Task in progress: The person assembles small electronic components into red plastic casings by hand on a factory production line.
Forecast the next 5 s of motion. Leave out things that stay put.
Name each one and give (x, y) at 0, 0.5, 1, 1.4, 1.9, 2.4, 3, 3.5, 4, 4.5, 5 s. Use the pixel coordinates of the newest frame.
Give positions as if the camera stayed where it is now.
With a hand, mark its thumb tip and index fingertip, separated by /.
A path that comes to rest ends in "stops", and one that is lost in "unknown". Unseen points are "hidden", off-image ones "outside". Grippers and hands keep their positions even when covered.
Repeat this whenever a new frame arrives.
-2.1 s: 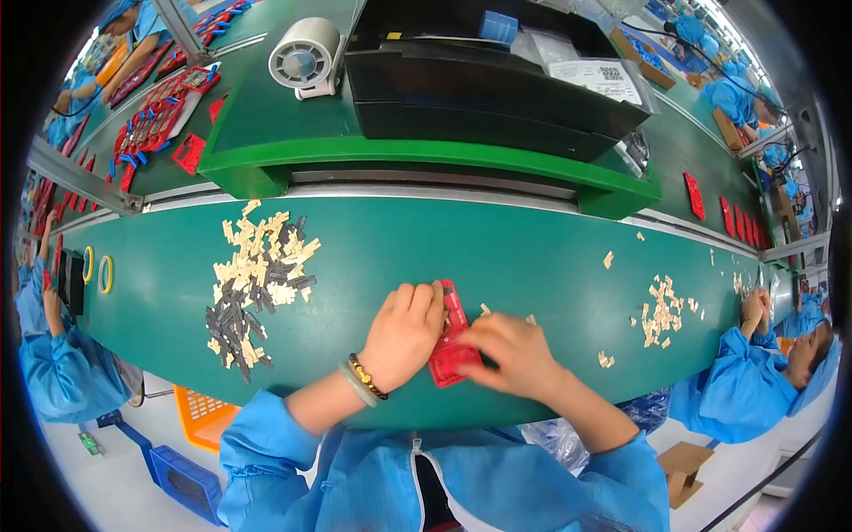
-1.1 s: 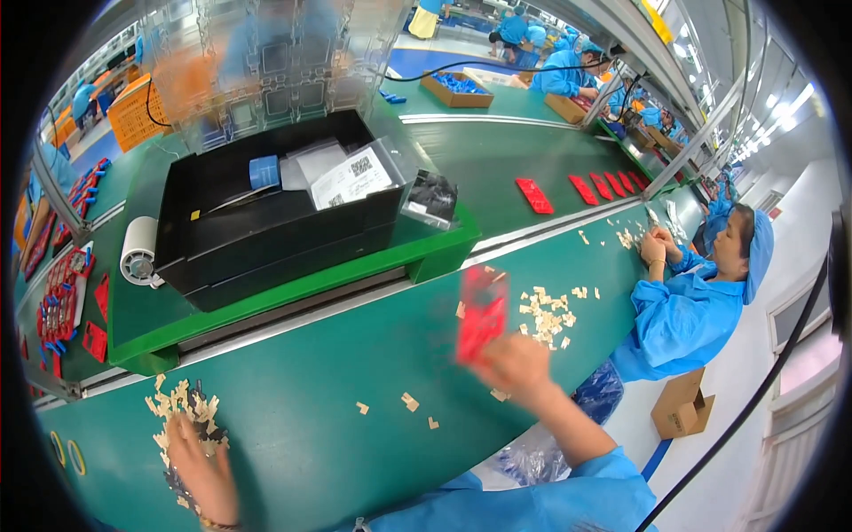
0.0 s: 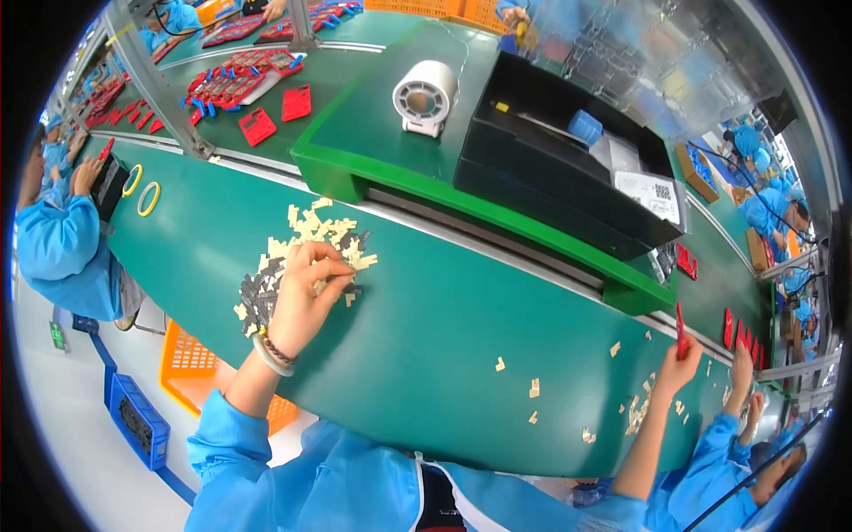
red plastic casing: (680, 332) (488, 367) stops
small black adhesive component: (349, 273) (472, 350) (476, 345) (474, 354) (476, 363) (475, 389) (478, 364) (506, 326) (497, 330) (494, 328) (501, 332)
left hand: (343, 275)/(349, 264) (457, 350)/(461, 352) (465, 354)/(465, 354) (467, 363)/(470, 354) (464, 370)/(467, 365) (466, 398)/(475, 390) (465, 362)/(473, 351) (466, 335)/(494, 315) (479, 374)/(487, 351) (481, 372)/(487, 353) (489, 362)/(504, 338)
right hand: (675, 346)/(682, 339) (488, 358)/(487, 344) (490, 345)/(493, 337) (480, 354)/(479, 341) (488, 366)/(488, 358) (546, 344)/(549, 336) (494, 381)/(505, 371) (516, 331)/(524, 329) (505, 331)/(506, 336) (505, 334)/(510, 336) (505, 373)/(513, 358)

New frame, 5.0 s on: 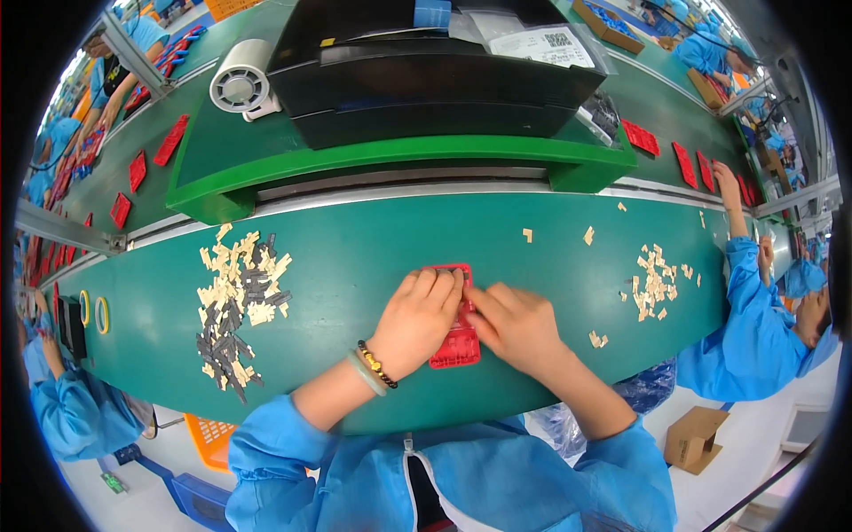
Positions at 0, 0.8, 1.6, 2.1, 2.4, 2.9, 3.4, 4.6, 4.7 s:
red plastic casing: (454, 317) (405, 182) hidden hidden hidden hidden hidden hidden hidden
red plastic casing: (684, 165) (684, 165) (675, 168) (478, 305) (431, 334) stops
small black adhesive component: hidden hidden hidden (361, 246) (419, 287) (423, 298) (424, 305) (434, 332) (431, 332)
left hand: (453, 307)/(456, 276) (278, 298)/(255, 258) (216, 291)/(220, 282) (354, 251)/(363, 247) (404, 288)/(412, 282) (419, 307)/(418, 303) (423, 313)/(421, 309) (419, 339)/(423, 323) (418, 339)/(425, 323)
right hand: (474, 313)/(475, 294) (426, 214)/(421, 198) (676, 188)/(677, 180) (468, 371)/(455, 359) (421, 302)/(426, 278) (436, 297)/(426, 288) (435, 308)/(425, 298) (433, 337)/(440, 320) (435, 340)/(445, 323)

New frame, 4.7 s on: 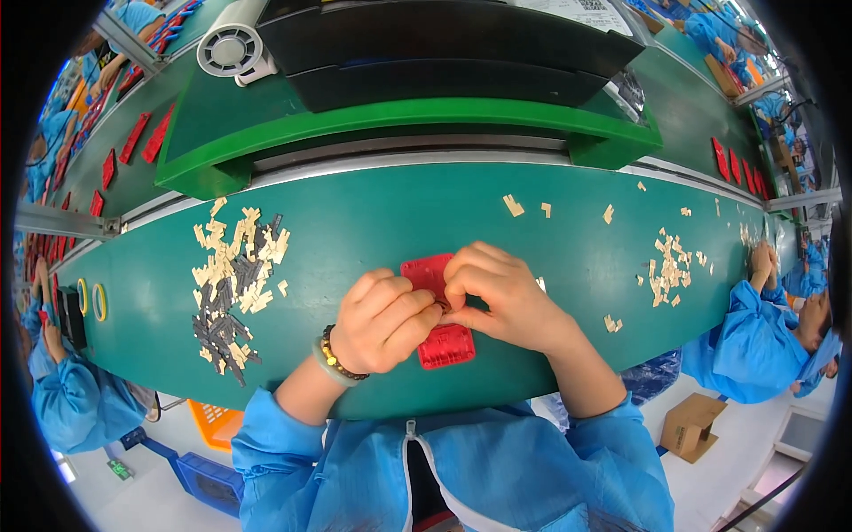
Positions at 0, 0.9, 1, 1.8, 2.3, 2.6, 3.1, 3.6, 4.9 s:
red plastic casing: (439, 311) (443, 312) (443, 312) (445, 311) (438, 311) (420, 211) hidden hidden hidden
red plastic casing: (720, 158) (720, 158) (720, 158) (720, 158) (720, 158) (720, 158) (720, 158) (706, 147) (453, 274)
small black adhesive component: (442, 314) (437, 259) (436, 259) (435, 266) hidden hidden hidden hidden hidden
left hand: (428, 321)/(436, 305) (447, 329)/(442, 296) (449, 332)/(440, 294) (443, 324)/(440, 287) (441, 300)/(438, 254) (308, 300)/(270, 244) (257, 291)/(199, 272) (227, 258)/(209, 227) (204, 242)/(196, 238)
right hand: (446, 321)/(458, 304) (445, 254)/(451, 257) (442, 254)/(448, 257) (449, 281)/(450, 265) (448, 364)/(446, 348) (446, 272)/(450, 264) (625, 209)/(614, 194) (678, 160)/(694, 149) (450, 345)/(427, 323)

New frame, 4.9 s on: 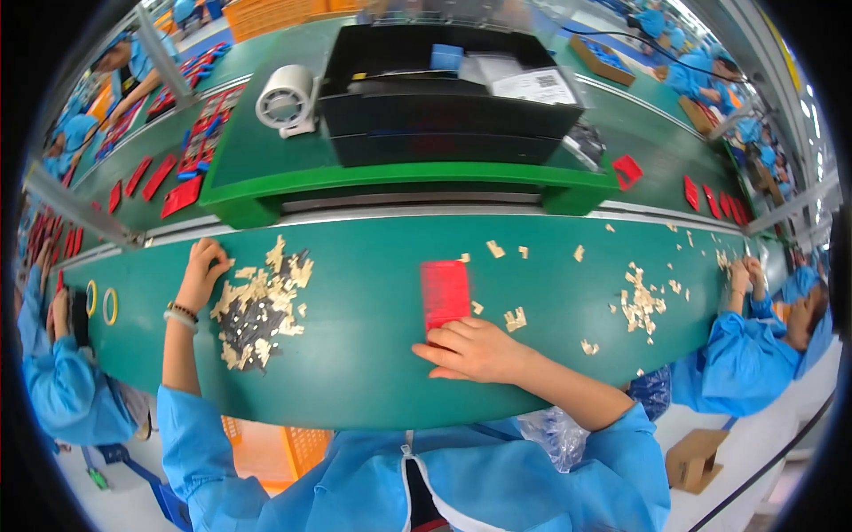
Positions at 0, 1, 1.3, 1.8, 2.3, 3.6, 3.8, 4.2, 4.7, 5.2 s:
red plastic casing: (446, 298) (404, 306) (399, 319) (415, 315) (415, 315) (415, 315) (401, 314) (424, 316) stops
small black adhesive component: hidden hidden hidden (426, 293) (435, 299) hidden hidden (420, 274) stops
left hand: (226, 269)/(220, 264) (393, 326)/(398, 318) (393, 332)/(395, 329) (430, 299)/(426, 270) (428, 307)/(432, 301) (443, 315)/(452, 285) (393, 301)/(396, 268) (424, 339)/(416, 305) (423, 336)/(414, 309) (421, 319)/(417, 287)
right hand: (444, 370)/(425, 347) (437, 352)/(425, 307) (557, 287)/(572, 252) (431, 303)/(427, 283) (443, 304)/(435, 291) (450, 310)/(452, 301) (430, 272)/(438, 271) (427, 272)/(432, 276) (425, 276)/(431, 279) (434, 292)/(432, 277)

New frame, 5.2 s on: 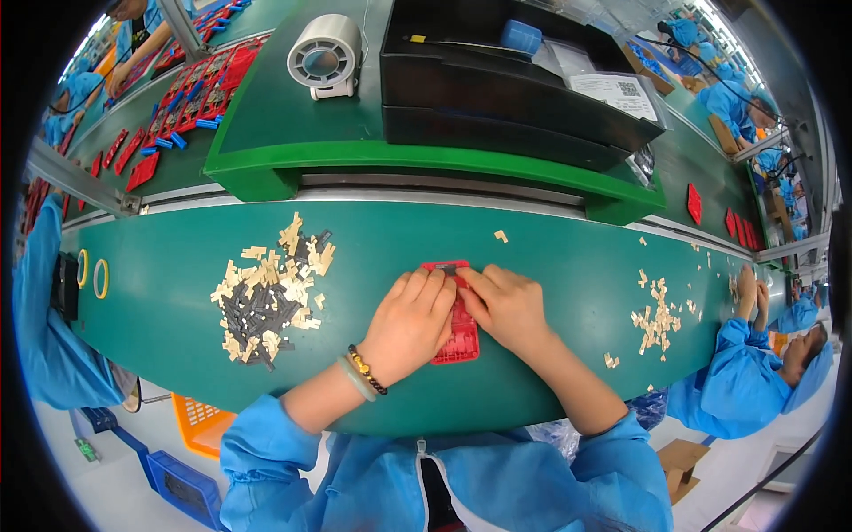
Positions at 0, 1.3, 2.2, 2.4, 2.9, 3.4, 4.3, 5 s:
red plastic casing: (694, 203) (682, 222) (477, 339) stops
small black adhesive component: hidden hidden (457, 302) (471, 308) (501, 322) (474, 340) (494, 284) (482, 294)
left hand: (450, 318)/(451, 284) (319, 231)/(309, 211) (453, 305)/(454, 302) (460, 316)/(465, 315) (484, 343)/(486, 339) (463, 350)/(469, 338) (472, 358)/(472, 324) (480, 361)/(478, 329)
right hand: (466, 290)/(466, 274) (677, 227)/(682, 220) (463, 314)/(468, 300) (477, 312)/(482, 304) (507, 314)/(501, 317) (468, 349)/(485, 334) (505, 280)/(507, 282) (489, 289)/(492, 292)

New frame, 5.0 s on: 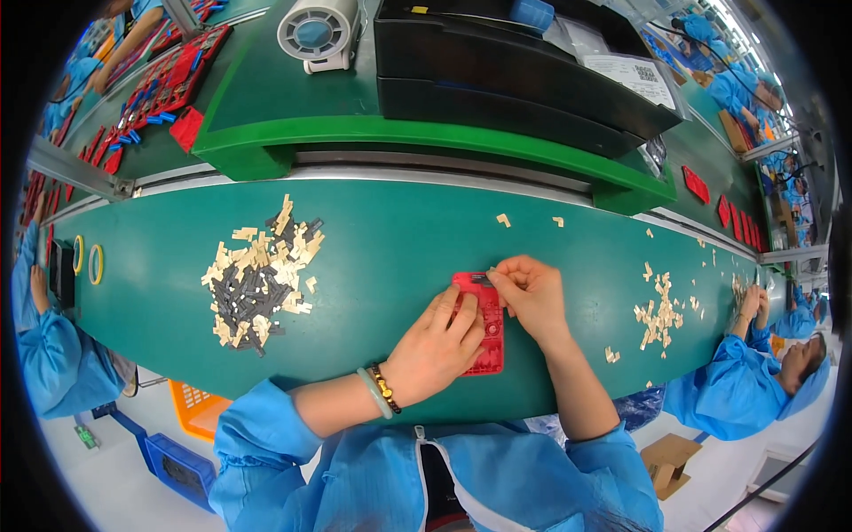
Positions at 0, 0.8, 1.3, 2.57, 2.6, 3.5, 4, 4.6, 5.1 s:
red plastic casing: (724, 211) (724, 211) (724, 211) (719, 203) (717, 203) (511, 326) (477, 415) (477, 415) (447, 363)
small black adhesive component: hidden hidden hidden hidden hidden (333, 234) (379, 242) (442, 255) (466, 259)
left hand: (477, 348)/(477, 316) (483, 328)/(488, 291) (478, 313)/(485, 279) (268, 262)/(261, 257) (269, 260)/(260, 256) (325, 234)/(332, 239) (423, 294)/(426, 287) (431, 268)/(428, 260) (430, 324)/(447, 293)
right hand: (489, 274)/(493, 276) (503, 300)/(505, 284) (486, 370)/(485, 359) (694, 219)/(707, 205) (695, 217)/(709, 203) (450, 384)/(438, 370) (547, 270)/(564, 234) (435, 271)/(434, 250) (477, 247)/(477, 244)

